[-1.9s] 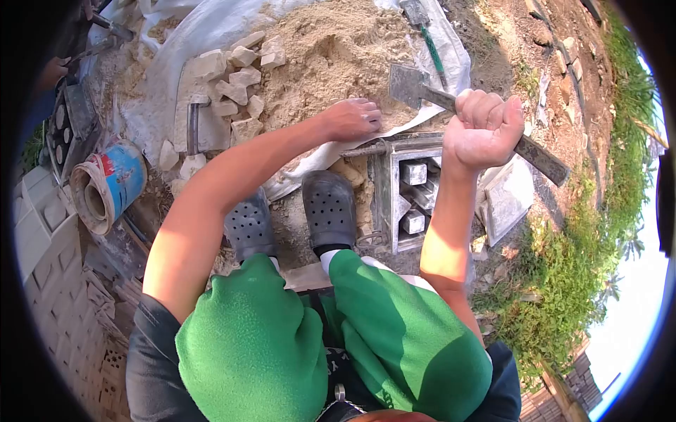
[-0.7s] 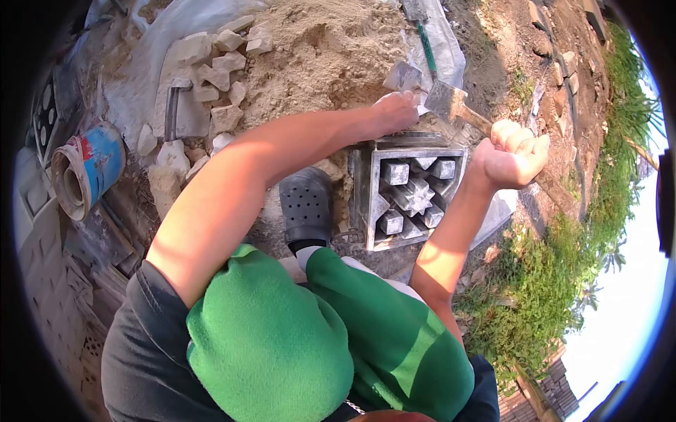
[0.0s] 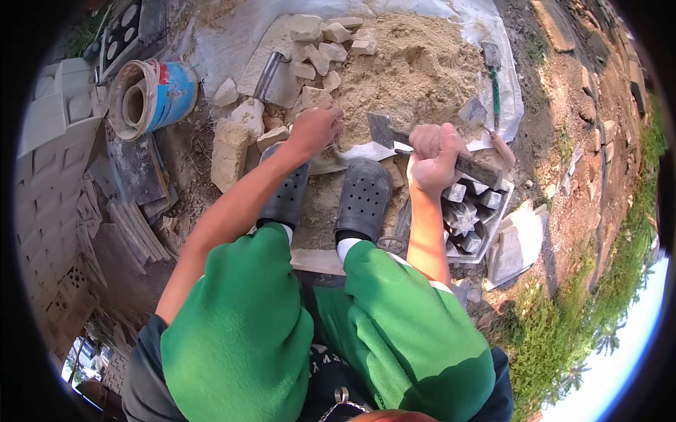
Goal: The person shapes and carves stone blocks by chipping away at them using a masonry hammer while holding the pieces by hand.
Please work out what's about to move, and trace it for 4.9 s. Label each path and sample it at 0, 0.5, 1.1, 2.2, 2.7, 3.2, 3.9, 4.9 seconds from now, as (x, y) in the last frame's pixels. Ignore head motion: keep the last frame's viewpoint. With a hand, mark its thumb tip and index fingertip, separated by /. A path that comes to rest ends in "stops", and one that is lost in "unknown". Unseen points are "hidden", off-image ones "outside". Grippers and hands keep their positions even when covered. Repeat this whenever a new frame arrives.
masonry hammer with flat blade: (410, 140) (378, 131) (359, 128) (377, 122) (359, 126) (395, 124) (442, 147) (451, 155)
left hand: (340, 124)/(338, 119) (339, 125)/(339, 117) (326, 121)/(329, 115) (333, 127)/(333, 127) (323, 121)/(326, 119) (345, 120)/(348, 110) (365, 108)/(369, 104) (418, 101)/(417, 96)
right hand: (449, 128)/(437, 157) (414, 111)/(409, 146) (400, 112)/(398, 149) (413, 108)/(407, 141) (376, 104)/(371, 133) (432, 102)/(428, 139) (510, 146)/(487, 170) (513, 156)/(487, 181)

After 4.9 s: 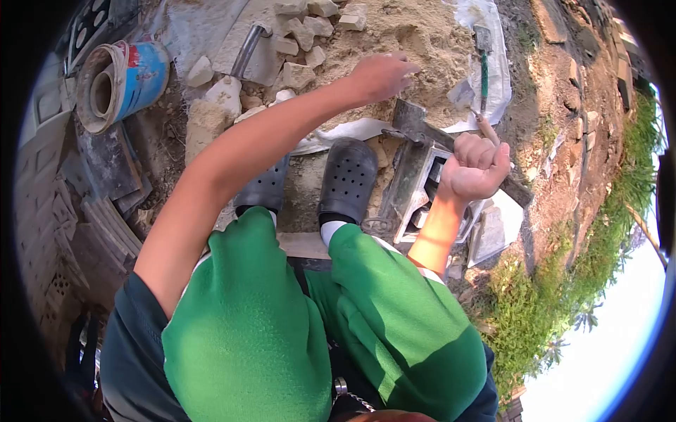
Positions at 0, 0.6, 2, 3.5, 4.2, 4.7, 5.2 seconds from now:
masonry hammer with flat blade: (448, 140) (451, 143) (458, 148) (359, 100) (362, 97) (348, 108) (342, 109)
left hand: (409, 81)/(407, 75) (341, 122)/(329, 119) (328, 125)/(319, 122) (320, 96)/(315, 94) (319, 99)/(318, 96) (306, 105)/(303, 101) (304, 100)/(303, 96)
right hand: (511, 147)/(484, 169) (512, 152)/(484, 172) (520, 163)/(494, 184) (392, 79)/(378, 113) (394, 70)/(377, 107) (349, 81)/(354, 113) (340, 84)/(345, 115)

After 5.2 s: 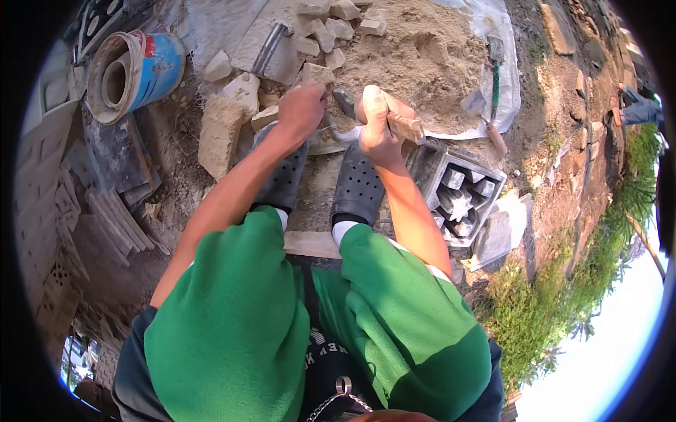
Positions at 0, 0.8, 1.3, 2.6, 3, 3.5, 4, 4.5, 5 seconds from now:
masonry hammer with flat blade: (370, 114) (395, 141) (464, 145) (496, 161) (447, 136) (386, 116) (386, 106) (395, 115) (400, 115)
left hand: (323, 101)/(322, 97) (339, 117)/(341, 103) (388, 95)/(392, 99) (398, 86)/(399, 82) (340, 104)/(348, 91) (344, 105)/(339, 101) (338, 108)/(334, 100) (333, 102)/(332, 97) (330, 105)/(322, 101)
right hand: (370, 90)/(372, 119) (416, 138)/(405, 160) (533, 168)/(501, 177) (550, 191)/(522, 200) (501, 137)/(475, 161) (401, 93)/(397, 126) (404, 89)/(403, 122) (419, 99)/(412, 134) (416, 94)/(411, 131)

